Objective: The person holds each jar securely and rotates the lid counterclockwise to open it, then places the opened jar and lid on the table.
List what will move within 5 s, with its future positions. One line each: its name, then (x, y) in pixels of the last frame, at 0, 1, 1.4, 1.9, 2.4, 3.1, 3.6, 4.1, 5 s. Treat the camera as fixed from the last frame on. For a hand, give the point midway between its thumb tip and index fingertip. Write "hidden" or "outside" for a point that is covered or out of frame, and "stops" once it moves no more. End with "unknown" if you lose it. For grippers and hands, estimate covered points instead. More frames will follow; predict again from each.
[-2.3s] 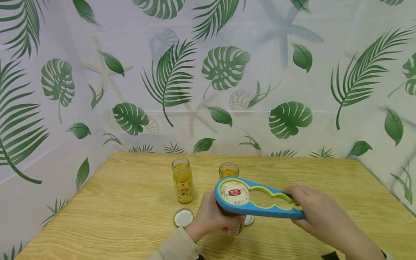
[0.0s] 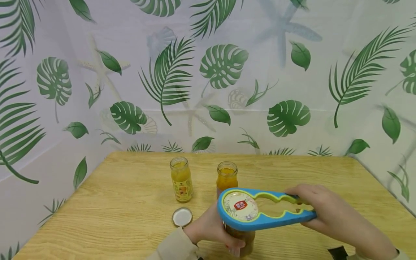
glass jar of dark brown preserves with red and white label: (240, 235) (251, 225) (267, 226) (277, 199) (281, 189) stops
white metal jar lid with red logo: (240, 206) (265, 177) (280, 172) (298, 164) (317, 157) (283, 214) (280, 217) (278, 219) (276, 223)
blue and green jar opener: (268, 209) (292, 189) (315, 179) (332, 172) (347, 171) (312, 218) (310, 222) (308, 226) (329, 179)
left hand: (250, 212) (263, 214) (280, 215) (289, 193) (289, 181) (250, 208) (237, 214) stops
right hand: (289, 201) (313, 191) (334, 187) (349, 185) (362, 192) (330, 222) unknown

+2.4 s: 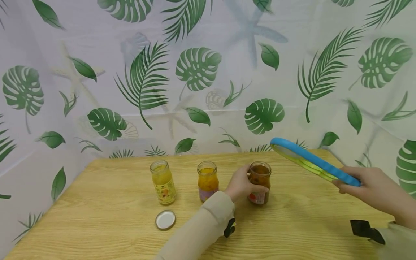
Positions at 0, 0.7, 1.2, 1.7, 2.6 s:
white metal jar lid with red logo: (286, 151) (258, 207) (256, 210) (255, 213) (253, 216)
blue and green jar opener: (315, 162) (286, 209) (285, 212) (284, 216) (301, 171)
left hand: (265, 176) (229, 204) (216, 211) stops
right hand: (328, 181) (302, 211) unknown

